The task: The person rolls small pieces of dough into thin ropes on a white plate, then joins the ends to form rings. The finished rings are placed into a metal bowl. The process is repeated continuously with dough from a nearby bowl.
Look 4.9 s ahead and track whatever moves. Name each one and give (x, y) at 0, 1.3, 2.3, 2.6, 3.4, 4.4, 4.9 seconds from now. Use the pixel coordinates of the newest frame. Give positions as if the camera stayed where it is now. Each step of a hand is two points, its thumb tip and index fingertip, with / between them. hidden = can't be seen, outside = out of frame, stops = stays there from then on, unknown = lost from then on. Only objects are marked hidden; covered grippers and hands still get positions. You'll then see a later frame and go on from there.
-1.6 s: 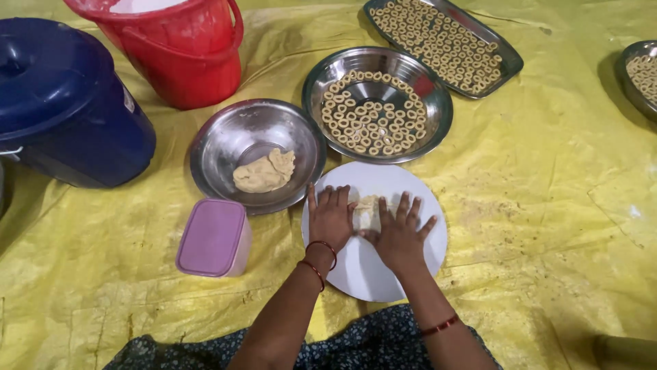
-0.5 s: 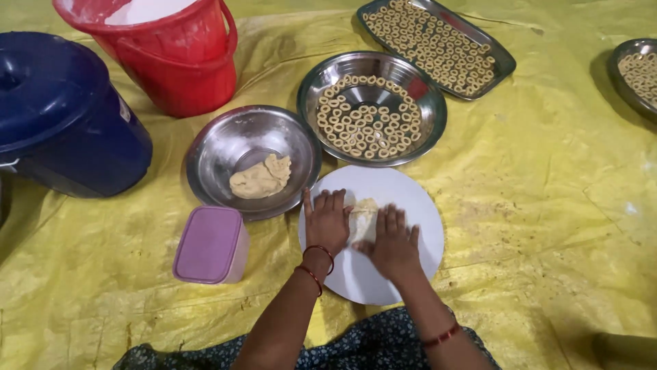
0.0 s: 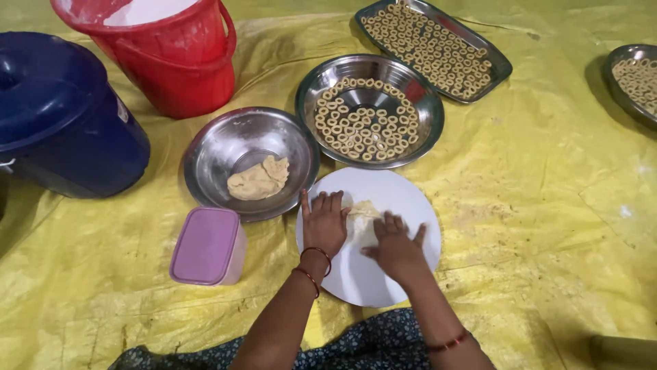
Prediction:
rolled dough rope: (361, 215) (343, 213) stops
small dough ring: hidden (362, 217) (364, 223) (364, 229) (361, 241) (364, 156) hidden
left hand: (347, 208)/(340, 193) (352, 217)/(355, 209) (358, 216)/(360, 219) (359, 222)/(359, 219) (358, 232)/(359, 215) (363, 149)/(367, 146) (362, 105)/(362, 103)
right hand: (365, 252)/(378, 220) (381, 225)/(376, 209) (372, 225)/(372, 210) (372, 229)/(370, 213) (367, 236)/(369, 207) (414, 207)/(417, 197) (408, 216)/(410, 202)

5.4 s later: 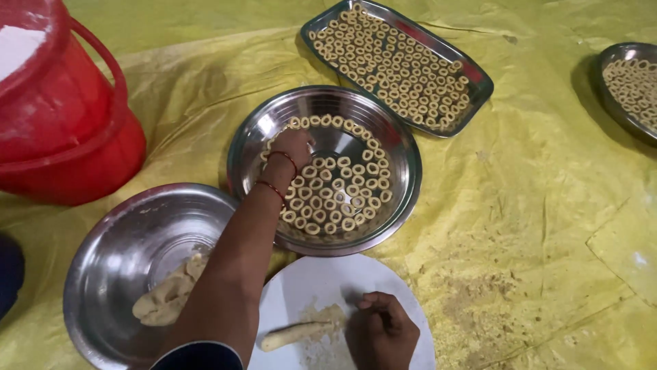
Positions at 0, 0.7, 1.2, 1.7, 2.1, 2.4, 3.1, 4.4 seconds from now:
rolled dough rope: (295, 334) (295, 334) (295, 334) (286, 338) (280, 341) (275, 343) (273, 323) (294, 358)
thin dough scrap: hidden hidden hidden hidden (414, 322) (407, 327) (400, 315) (382, 316)
left hand: (305, 149)/(312, 145) (302, 149)/(309, 145) (302, 145)/(307, 136) (308, 279)/(309, 263) (302, 356)/(302, 333) (347, 316)/(310, 269) (359, 324)/(351, 265) (289, 363)/(287, 344)
right hand: (372, 312)/(366, 302) (369, 312)/(361, 305) (368, 309)/(361, 306) (425, 298)/(421, 290) (431, 311)/(438, 298) (420, 311)/(428, 298) (411, 301)/(417, 284) (394, 306)/(399, 284)

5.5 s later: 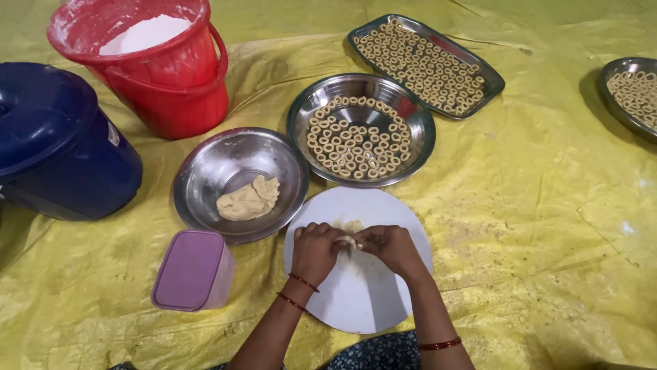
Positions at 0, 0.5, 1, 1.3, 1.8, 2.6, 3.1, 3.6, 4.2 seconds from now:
rolled dough rope: (344, 241) (347, 242) (326, 239) (316, 281) (314, 231) (316, 236) (318, 229) (323, 256) (352, 228)
left hand: (341, 244)/(343, 238) (338, 242)/(342, 233) (398, 230)/(376, 188) (390, 294)/(365, 246) (379, 217)/(350, 180) (378, 231)/(358, 195) (385, 230)/(369, 191) (391, 278)/(372, 229) (347, 221)/(345, 203)
right hand: (360, 248)/(359, 236) (356, 249)/(354, 231) (407, 215)/(405, 204) (413, 212)/(409, 200) (412, 212)/(409, 199) (409, 212)/(405, 199) (405, 212)/(401, 200) (403, 211)/(400, 200) (397, 215)/(394, 203)

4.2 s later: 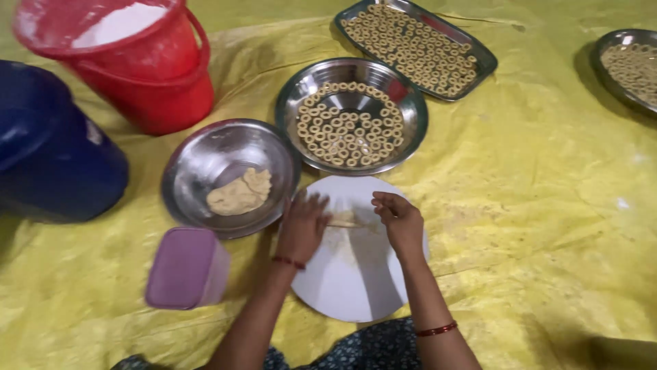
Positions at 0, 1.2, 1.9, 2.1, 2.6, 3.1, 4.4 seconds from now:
rolled dough rope: (337, 222) (310, 228) (318, 244) (307, 231) (307, 229) (310, 228) (328, 232)
left hand: (331, 215)/(328, 198) (366, 262)/(350, 222) (373, 275)/(355, 234) (369, 241)/(350, 208) (368, 242)/(352, 209) (375, 239)/(354, 205) (311, 244)/(308, 211)
right hand: (382, 206)/(378, 195) (382, 204)/(375, 193) (379, 207)/(373, 194) (380, 208)/(374, 195) (379, 208)/(373, 195) (380, 207)/(374, 195) (377, 255)/(363, 223)

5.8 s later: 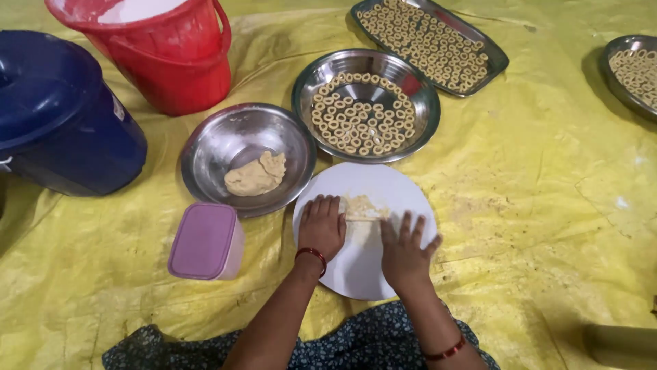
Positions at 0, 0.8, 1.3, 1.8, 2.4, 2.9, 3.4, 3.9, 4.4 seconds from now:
right hand: (393, 248)/(388, 218) (392, 235)/(389, 205) (387, 245)/(380, 219) (378, 244)/(373, 221) (374, 239)/(366, 215) (376, 234)/(369, 209) (382, 234)/(370, 207) (386, 229)/(374, 201) (392, 226)/(381, 198)

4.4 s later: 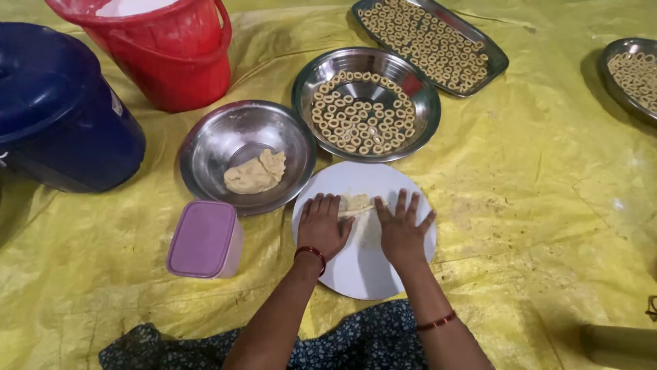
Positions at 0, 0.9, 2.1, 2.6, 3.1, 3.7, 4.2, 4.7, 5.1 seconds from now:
right hand: (391, 226)/(380, 197) (408, 229)/(393, 201) (397, 235)/(383, 208) (385, 235)/(370, 209) (380, 234)/(365, 208) (377, 225)/(365, 198) (383, 225)/(372, 197) (391, 226)/(377, 198) (395, 219)/(383, 193)

